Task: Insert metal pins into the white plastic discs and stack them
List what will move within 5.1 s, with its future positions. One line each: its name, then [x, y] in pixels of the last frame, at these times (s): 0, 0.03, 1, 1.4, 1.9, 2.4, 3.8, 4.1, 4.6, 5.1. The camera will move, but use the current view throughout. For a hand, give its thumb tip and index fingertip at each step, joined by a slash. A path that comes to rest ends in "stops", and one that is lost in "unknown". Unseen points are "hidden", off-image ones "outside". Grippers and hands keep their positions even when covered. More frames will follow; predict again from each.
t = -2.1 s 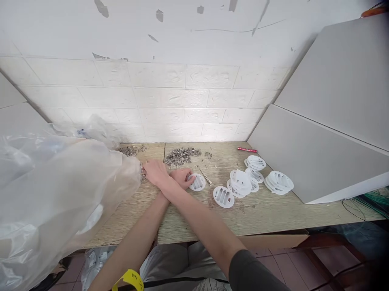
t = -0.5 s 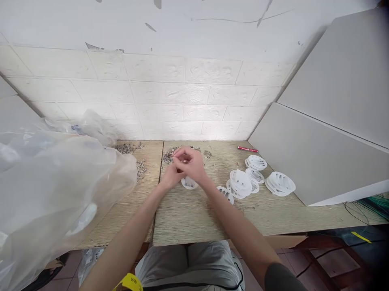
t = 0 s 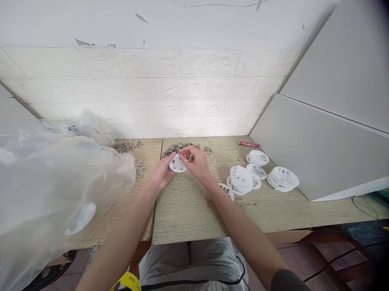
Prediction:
white plastic disc: [178, 163] [178, 163] [182, 161] [181, 162] [182, 163] [181, 162] [172, 153] [173, 155] stops
thin metal tool: hidden hidden hidden hidden hidden hidden [206, 174] [194, 167] [188, 158] [189, 158]
left hand: [176, 152]/[179, 155] [175, 152]/[178, 155] [179, 153]/[182, 155] [177, 152]/[182, 156] [177, 151]/[182, 157] [177, 152]/[183, 158] [164, 145]/[175, 148] [166, 146]/[177, 149] stops
right hand: [182, 156]/[179, 154] [183, 156]/[179, 153] [184, 154]/[182, 154] [183, 154]/[184, 158] [183, 154]/[185, 158] [184, 155]/[187, 159] [202, 169]/[206, 168] [192, 159]/[194, 162] [182, 158]/[184, 164] [183, 157]/[184, 162]

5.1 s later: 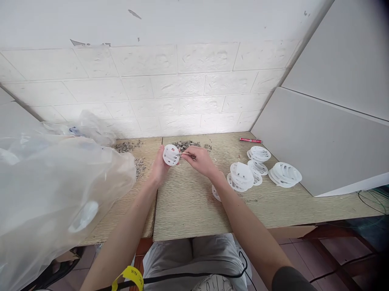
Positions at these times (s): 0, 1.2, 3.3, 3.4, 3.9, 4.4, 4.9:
thin metal tool: [188, 155] [183, 161] [181, 158] [181, 158] [180, 161] [180, 163] [188, 152]
left hand: [164, 143]/[176, 149] [165, 148]/[176, 156] [164, 148]/[174, 156] [162, 147]/[174, 155] [163, 147]/[174, 157] [167, 148]/[170, 161] [166, 146]/[175, 148]
right hand: [182, 154]/[183, 160] [178, 158]/[180, 164] [178, 157]/[178, 162] [178, 157]/[177, 162] [179, 160]/[178, 164] [177, 160]/[177, 165] [184, 153]/[187, 161]

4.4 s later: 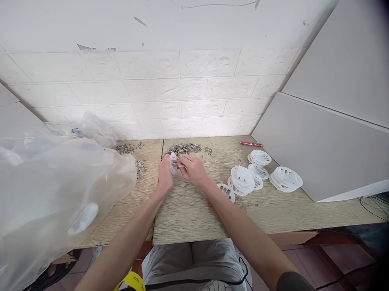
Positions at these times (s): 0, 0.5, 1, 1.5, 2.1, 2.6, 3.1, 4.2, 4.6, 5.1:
white plastic disc: [173, 163] [174, 156] [181, 158] [179, 166] [180, 169] [170, 171] [178, 177] [168, 205] [171, 184] [172, 182]
thin metal tool: [181, 166] [190, 155] hidden hidden [194, 169] stops
left hand: [168, 151]/[170, 163] [167, 148]/[176, 150] [177, 159]/[178, 150] [180, 159]/[179, 156] [176, 165]/[177, 165] [178, 164]/[179, 165] [178, 171]/[180, 171] [167, 195]/[170, 202] [165, 178]/[166, 177] [168, 175]/[167, 172]
right hand: [178, 163]/[177, 167] [185, 155]/[188, 163] [188, 151]/[189, 160] [181, 158]/[184, 163] [187, 151]/[194, 160] [194, 147]/[199, 157] [194, 146]/[196, 157] [187, 152]/[192, 162] [180, 158]/[186, 166] [170, 170]/[168, 170]

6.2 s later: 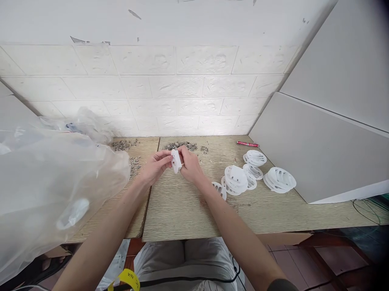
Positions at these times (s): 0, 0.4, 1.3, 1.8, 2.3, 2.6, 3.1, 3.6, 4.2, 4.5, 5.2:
white plastic disc: [176, 161] [175, 162] [165, 201] [165, 204] [173, 171] [177, 153] [176, 156] [176, 157] [172, 155] [173, 156] [259, 147]
left hand: [174, 157]/[175, 155] [175, 158]/[176, 157] [164, 194]/[166, 198] [163, 194]/[159, 197] unknown
right hand: [177, 159]/[177, 157] [177, 161]/[178, 160] [186, 149]/[185, 150] [183, 151]/[181, 152] [182, 153]/[180, 153] [183, 147]/[180, 151] [182, 157]/[174, 154] [182, 157]/[175, 156] [167, 162]/[173, 145] [168, 163]/[173, 144] [255, 151]/[264, 140]

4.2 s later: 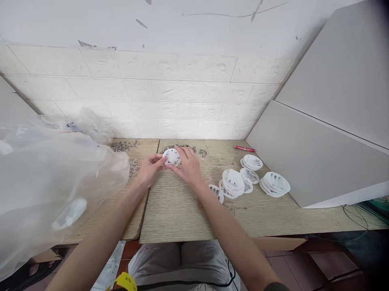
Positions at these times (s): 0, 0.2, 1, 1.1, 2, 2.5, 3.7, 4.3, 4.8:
white plastic disc: [172, 158] [172, 158] [255, 152] [255, 155] [252, 160] stops
white plastic disc: [250, 175] [250, 175] [250, 175] [250, 175] [250, 175] [248, 174] [164, 158] [163, 166] [169, 171]
left hand: [169, 157]/[167, 158] [169, 158]/[168, 159] [153, 148]/[155, 166] [153, 148]/[155, 165] [156, 149]/[159, 164] [157, 150]/[159, 164] [158, 149]/[165, 150] [160, 154]/[162, 159] [168, 158]/[169, 166]
right hand: [167, 164]/[173, 147] [167, 165]/[173, 147] [251, 156]/[260, 145] [251, 160]/[255, 151] [245, 178]/[249, 182] [255, 174]/[255, 177] [181, 159]/[179, 157] [187, 164]/[184, 165] [175, 164]/[174, 163]

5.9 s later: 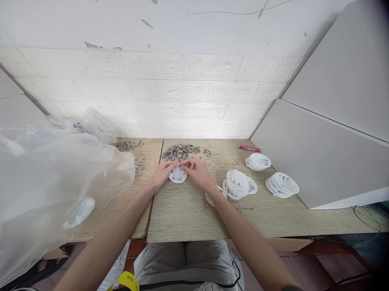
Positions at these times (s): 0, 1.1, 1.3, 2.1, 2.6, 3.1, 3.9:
left hand: [180, 161]/[180, 168] [180, 167]/[179, 167] [180, 166]/[180, 167] [179, 166]/[181, 168] [178, 165]/[180, 166] [184, 169]/[183, 164] [183, 164]/[185, 166]

